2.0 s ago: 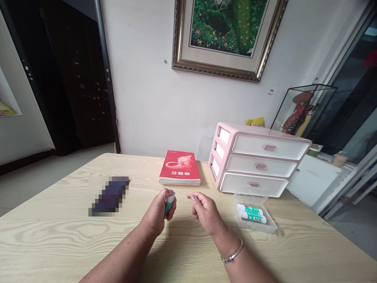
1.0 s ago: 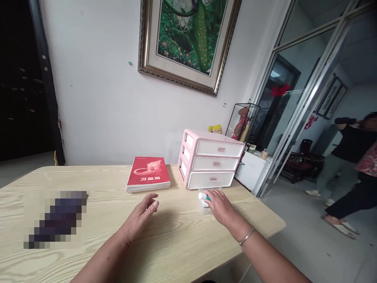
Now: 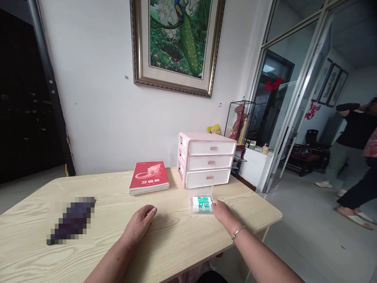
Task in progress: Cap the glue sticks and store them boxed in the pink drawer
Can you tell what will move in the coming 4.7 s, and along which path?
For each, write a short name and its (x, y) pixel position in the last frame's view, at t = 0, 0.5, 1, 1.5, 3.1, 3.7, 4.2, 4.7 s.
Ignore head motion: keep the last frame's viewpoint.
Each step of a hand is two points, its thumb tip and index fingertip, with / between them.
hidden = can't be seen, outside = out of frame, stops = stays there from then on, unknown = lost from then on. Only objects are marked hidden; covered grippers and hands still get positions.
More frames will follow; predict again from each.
green and white glue stick: (203, 200) (166, 221) (165, 224) (165, 221) (165, 222) (165, 221) (165, 214) (165, 208)
green and white glue stick: (203, 205) (167, 229) (166, 230) (166, 230) (167, 230) (167, 227) (168, 219) (169, 212)
green and white glue stick: (203, 210) (168, 237) (167, 237) (167, 238) (168, 238) (169, 234) (170, 225) (172, 217)
clear plastic hinged box: (203, 205) (165, 230) (165, 230) (165, 231) (165, 231) (167, 227) (166, 220) (166, 213)
white drawer with pink handle: (209, 178) (209, 178) (209, 178) (209, 178) (209, 178) (209, 178) (209, 178) (217, 190)
left hand: (157, 208)/(157, 213) (156, 215)/(153, 203) (157, 245)/(155, 219) (154, 248)/(159, 225) (156, 242)/(157, 229) (159, 240)/(163, 215) unknown
right hand: (211, 203)/(209, 208) (181, 221)/(178, 218) (177, 234)/(170, 214) (179, 237)/(170, 222) (178, 236)/(172, 222) (208, 180)/(206, 184) (207, 172)/(206, 178) (216, 186)/(215, 190)

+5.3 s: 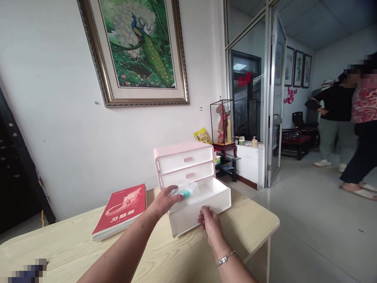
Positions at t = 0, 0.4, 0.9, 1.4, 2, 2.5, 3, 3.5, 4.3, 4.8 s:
clear plastic hinged box: (184, 193) (198, 196) (198, 199) (190, 198) hidden hidden hidden hidden hidden hidden
white drawer with pink handle: (203, 212) (204, 211) (204, 211) (201, 207) (192, 194) stops
left hand: (183, 196)/(178, 188) (194, 201)/(188, 194) (186, 198)/(188, 191) (116, 253)/(121, 248) (103, 261)/(109, 259) (102, 264)/(110, 260) (88, 248)/(97, 228) outside (22, 243)/(19, 194) (30, 241)/(27, 193)
right hand: (203, 206)/(202, 212) (204, 206)/(202, 211) (203, 206)/(202, 211) (198, 201)/(200, 206) (190, 190)/(190, 195) unknown

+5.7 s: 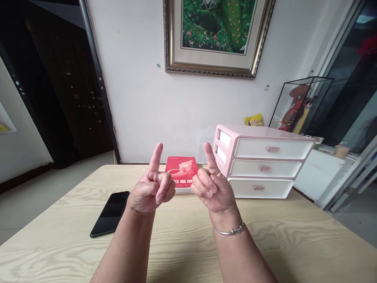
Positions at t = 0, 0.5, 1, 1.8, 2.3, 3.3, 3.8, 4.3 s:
white drawer with pink handle: (259, 189) (259, 189) (259, 189) (258, 189) (267, 201) (285, 218) stops
left hand: (167, 188)/(160, 145) (162, 195)/(154, 146) (165, 202)/(168, 190) (173, 215)/(174, 219) stops
right hand: (206, 176)/(205, 144) (213, 181)/(212, 145) (229, 200)/(225, 188) (258, 183)/(253, 187) (265, 196)/(264, 200) unknown

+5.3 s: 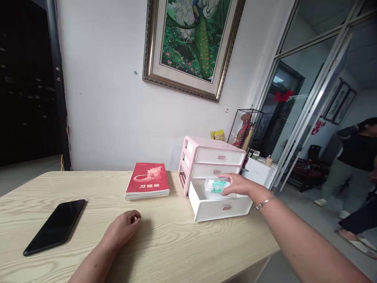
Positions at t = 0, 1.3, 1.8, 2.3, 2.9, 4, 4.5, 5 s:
green and white glue stick: hidden (160, 227) (160, 225) (160, 225) (172, 225) (174, 226) stops
green and white glue stick: hidden (160, 234) (160, 233) (159, 233) (175, 231) (177, 233) stops
green and white glue stick: hidden (159, 243) (160, 239) (160, 240) (180, 238) (181, 242) (182, 241) (179, 245)
clear plastic hinged box: (217, 186) (161, 235) (162, 233) (162, 233) (178, 232) (180, 233) stops
white drawer with pink handle: (226, 208) (225, 208) (214, 190) stops
left hand: (139, 219)/(141, 220) (154, 236)/(158, 217) (154, 237)/(158, 218) (152, 252)/(159, 216) (173, 248)/(172, 219) (173, 253)/(174, 220) (173, 255)/(174, 220) (174, 247)/(175, 221)
right hand: (223, 195)/(217, 178) (211, 206)/(214, 206) (206, 186)/(208, 191) (205, 195)/(207, 194) (193, 236)/(192, 240) unknown

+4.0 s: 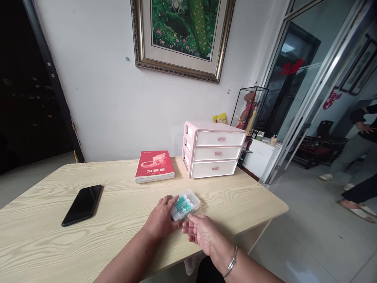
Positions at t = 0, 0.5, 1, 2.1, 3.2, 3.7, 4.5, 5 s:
green and white glue stick: (180, 201) (182, 202) (179, 202) (180, 203) (186, 201) (163, 202) (153, 199) (155, 202)
green and white glue stick: (183, 206) (184, 206) (181, 207) (180, 210) (188, 207) (165, 209) (154, 205) (153, 209)
green and white glue stick: (185, 211) (186, 210) (183, 213) (181, 216) (186, 219) (186, 219) (184, 219) (180, 210)
clear plastic hinged box: (185, 205) (185, 206) (184, 206) (180, 210) (181, 214) stops
left hand: (180, 221)/(179, 196) (181, 222)/(180, 196) (181, 216)/(180, 196) (174, 194)/(174, 191) (181, 213)/(178, 192) (163, 215)/(166, 191) (155, 209)/(156, 195) (149, 214)/(154, 192)

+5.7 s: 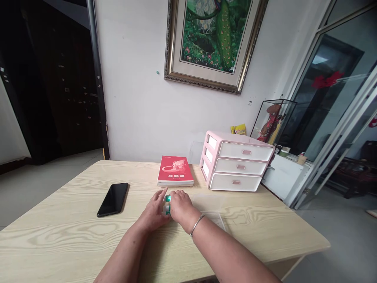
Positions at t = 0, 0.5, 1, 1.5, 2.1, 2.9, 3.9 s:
green and white glue stick: (170, 199) (176, 202) (175, 202) (174, 202) (175, 203) (173, 200) (186, 182)
clear plastic hinged box: (214, 223) (214, 223) (213, 230) (236, 219) (238, 215) stops
left hand: (168, 215)/(168, 187) (172, 218)/(174, 199) (171, 217)/(173, 199) (169, 216)/(172, 199) (167, 213)/(169, 196) (161, 204)/(164, 197) (185, 183)/(185, 181)
right hand: (172, 205)/(171, 197) (184, 202)/(177, 195) (220, 207)/(211, 198) (250, 200)/(238, 192) (192, 201)/(186, 196) (177, 205)/(173, 198) (183, 191)/(183, 182)

